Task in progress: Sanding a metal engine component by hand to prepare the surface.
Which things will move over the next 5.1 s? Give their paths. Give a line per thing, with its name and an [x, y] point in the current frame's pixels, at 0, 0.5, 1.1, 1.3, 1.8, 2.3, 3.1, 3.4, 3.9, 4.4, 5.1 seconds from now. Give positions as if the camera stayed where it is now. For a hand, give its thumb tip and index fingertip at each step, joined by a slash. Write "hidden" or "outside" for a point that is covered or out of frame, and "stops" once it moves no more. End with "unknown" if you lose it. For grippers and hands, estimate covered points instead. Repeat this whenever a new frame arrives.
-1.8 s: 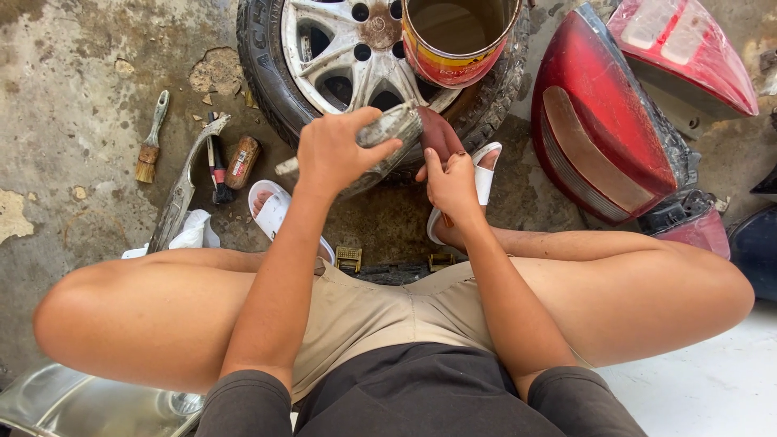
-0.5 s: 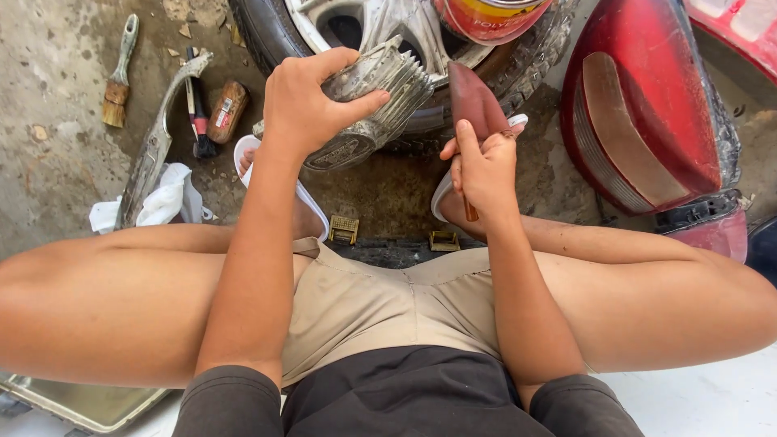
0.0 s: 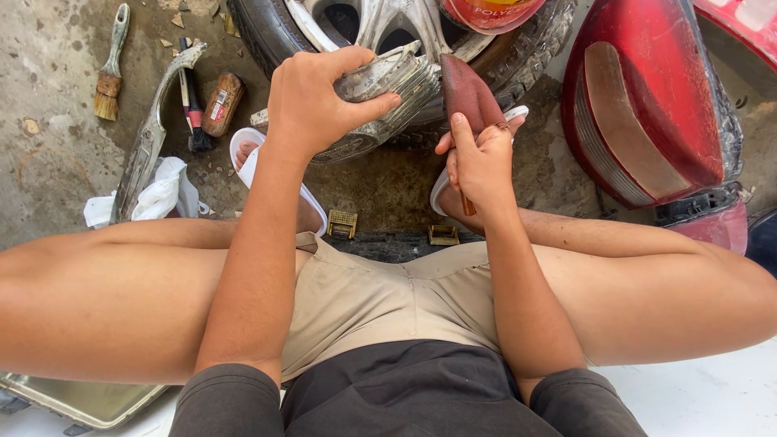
finned silver metal engine cover: [370, 103] [368, 103] [374, 99] [391, 99] [388, 93] [396, 95] [396, 97] [391, 98] [390, 96] [393, 94] [384, 93]
folded reddish-brown sandpaper: [471, 103] [467, 102] [467, 102] [470, 102] [455, 109] [460, 90] [489, 84] [469, 89] [461, 94] [448, 96] [443, 102]
left hand: [393, 97]/[366, 64] [395, 99]/[370, 61] [403, 101]/[380, 63] [418, 111]/[394, 84] [416, 94]/[391, 65] [420, 100]/[395, 70] [415, 91]/[386, 60] [408, 91]/[379, 62] [411, 90]/[378, 59] [415, 89]/[390, 64] [410, 87]/[381, 56]
right hand: [458, 118]/[447, 110] [456, 118]/[440, 139] [454, 118]/[454, 95] [454, 113]/[446, 97] [445, 132]/[462, 104] [445, 100]/[468, 62] [477, 91]/[451, 133] [458, 98]/[441, 136] [449, 100]/[436, 135] [436, 111]/[455, 72] [435, 109]/[414, 113]

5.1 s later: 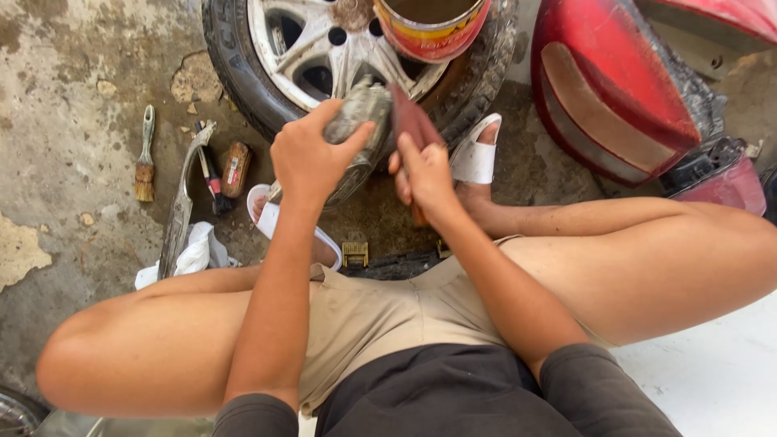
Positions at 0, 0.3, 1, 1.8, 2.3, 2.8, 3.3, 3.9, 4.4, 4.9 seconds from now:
finned silver metal engine cover: [353, 137] [353, 135] [380, 132] [378, 132] [375, 126] [352, 137] [363, 134] [355, 135] [362, 136] [358, 143]
folded reddish-brown sandpaper: [415, 130] [412, 128] [427, 108] [422, 110] [417, 109] [449, 93] [424, 109] [410, 120] [403, 117] [393, 116]
left hand: [372, 127]/[344, 108] [372, 126]/[343, 108] [399, 136]/[379, 115] [395, 139]/[372, 116] [393, 129]/[368, 107] [367, 117]/[337, 97] [378, 124]/[351, 102] [375, 118]/[342, 99] [370, 117]/[343, 100] [362, 121]/[334, 112]
right hand: [409, 137]/[393, 145] [404, 134]/[388, 166] [416, 115]/[402, 139] [413, 125]/[428, 92] [412, 128]/[421, 107] [441, 107]/[436, 115] [415, 117]/[400, 148] [405, 141]/[414, 118] [393, 127]/[407, 94] [386, 129]/[393, 94]

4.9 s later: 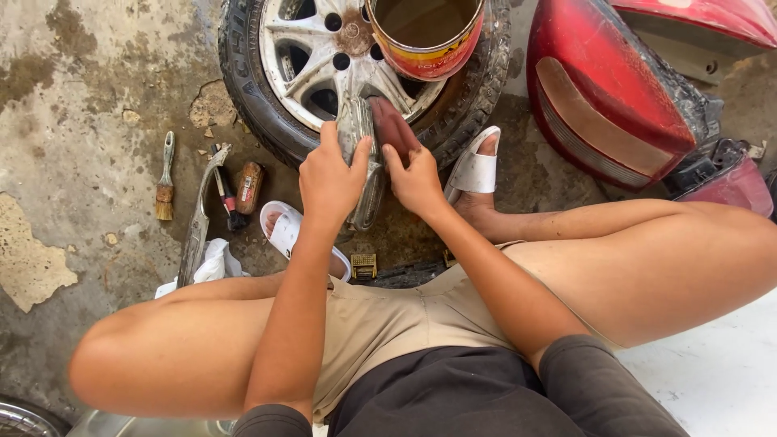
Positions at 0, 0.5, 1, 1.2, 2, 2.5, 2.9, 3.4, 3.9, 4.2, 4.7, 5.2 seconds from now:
finned silver metal engine cover: [362, 158] [345, 159] [348, 165] [351, 163] [340, 163] [345, 170] [354, 164] [339, 168] [341, 168] [339, 167] [336, 166] [355, 159]
folded reddish-brown sandpaper: [395, 131] [380, 150] [378, 137] [382, 142] [378, 141] [382, 143] [393, 133] [404, 150] [401, 148] [393, 152] [386, 156] [397, 153]
left hand: [364, 137]/[338, 130] [344, 129]/[323, 129] [347, 137]/[321, 97] [353, 135]/[323, 93] [330, 133]/[307, 94] [350, 145]/[324, 102] [355, 145]/[332, 102] [329, 143]/[302, 105] [334, 147]/[311, 110] [329, 144]/[304, 109] [320, 141]/[299, 108] [349, 137]/[319, 96]
right hand: [388, 144]/[395, 111] [383, 172]/[377, 158] [384, 158]/[377, 150] [387, 163]/[380, 155] [369, 153]/[369, 140] [374, 161]/[378, 129] [386, 153]/[389, 120] [410, 152]/[412, 171] [411, 157]/[400, 177] [395, 171]/[390, 183] [388, 180]/[391, 198] [398, 179]/[403, 187]

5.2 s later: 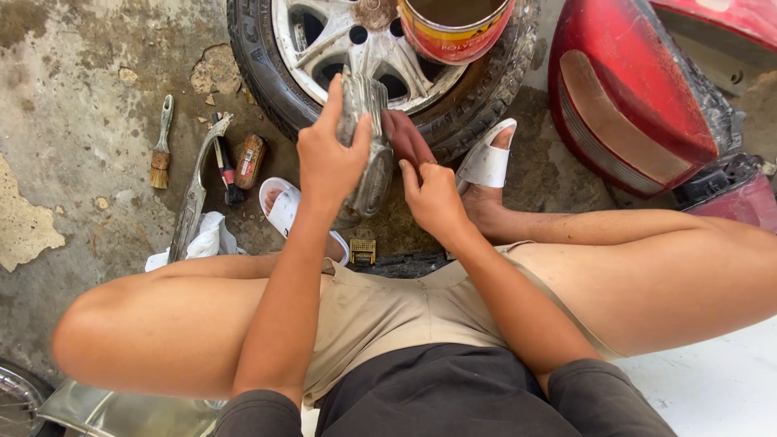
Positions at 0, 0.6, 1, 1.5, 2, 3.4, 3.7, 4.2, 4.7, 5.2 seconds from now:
folded reddish-brown sandpaper: [409, 141] [406, 147] [410, 117] [401, 149] [411, 138] [400, 130] [398, 121] [406, 121] [403, 141] [428, 116]
left hand: [362, 120]/[335, 73] [364, 119]/[342, 75] [381, 126]/[360, 83] [345, 116]/[329, 78] [353, 117]/[331, 78] [381, 139]/[352, 93] [378, 120]/[354, 77] [382, 124]/[355, 76] [367, 114]/[345, 71] [362, 117]/[343, 76]
right hand: [408, 168]/[412, 177] [403, 184]/[410, 182] [407, 148]/[410, 159] [396, 176]/[404, 203] [412, 160]/[413, 187] [400, 158]/[396, 106] [398, 155]/[399, 145] [405, 148]/[409, 97] [404, 171]/[408, 117] [423, 139]/[418, 155]

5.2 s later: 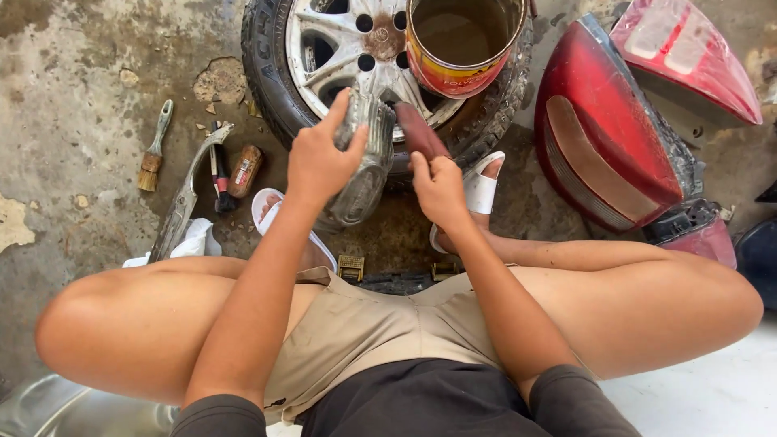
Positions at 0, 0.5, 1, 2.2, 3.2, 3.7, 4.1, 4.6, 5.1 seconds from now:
finned silver metal engine cover: [364, 158] [371, 157] [367, 155] [387, 162] [381, 155] [385, 158] [395, 155] [392, 150] [382, 154]
left hand: [363, 129]/[348, 89] [374, 135]/[364, 92] [366, 129]/[356, 88] [403, 157]/[402, 115] [393, 145]/[390, 105] [394, 145]/[397, 105] [409, 157]/[413, 120] [407, 154]/[405, 111] [391, 138]/[393, 99]
right hand: [416, 157]/[408, 172] [422, 160]/[418, 177] [423, 160]/[417, 176] [428, 146]/[416, 163] [425, 155]/[408, 172] [423, 142]/[410, 163] [427, 144]/[418, 178] [426, 154]/[411, 171] [420, 150]/[408, 175]

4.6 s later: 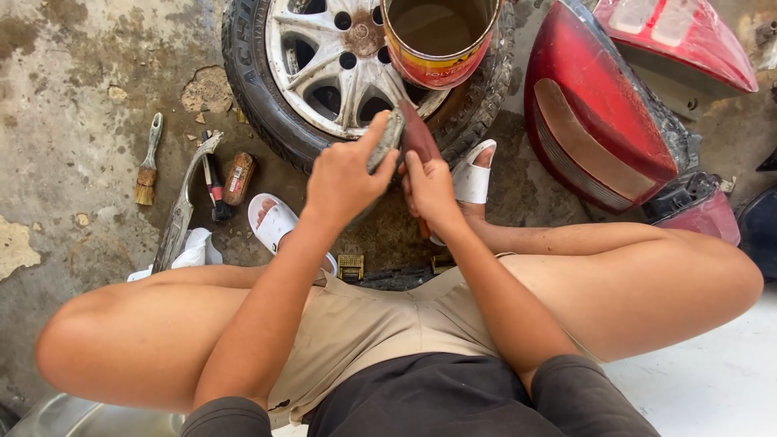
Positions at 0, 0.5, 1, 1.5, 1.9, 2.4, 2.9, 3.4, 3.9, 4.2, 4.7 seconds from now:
finned silver metal engine cover: [379, 154] [370, 159] [390, 153] [394, 154] [374, 156] [369, 155] [383, 154] [386, 156] [395, 165] [383, 162] [368, 163]
folded reddish-brown sandpaper: [419, 138] [413, 141] [430, 131] [430, 123] [418, 135] [412, 140] [421, 128] [423, 122] [428, 131] [450, 132] [425, 144]
left hand: [394, 157]/[388, 115] [377, 143]/[376, 104] [402, 159]/[400, 121] [406, 163]/[406, 127] [382, 150]/[379, 112] [379, 147]/[374, 109] [394, 156]/[392, 117] [400, 160]/[398, 123] [406, 171]/[407, 137] [392, 162]/[393, 126] [365, 141]/[359, 106]
right hand: [416, 155]/[403, 174] [409, 152]/[400, 177] [423, 139]/[416, 176] [423, 136]/[418, 173] [414, 148]/[404, 169] [410, 157]/[399, 177] [418, 150]/[407, 182] [419, 135]/[411, 173] [419, 142]/[410, 168] [448, 138]/[434, 156] [422, 157]/[410, 174]

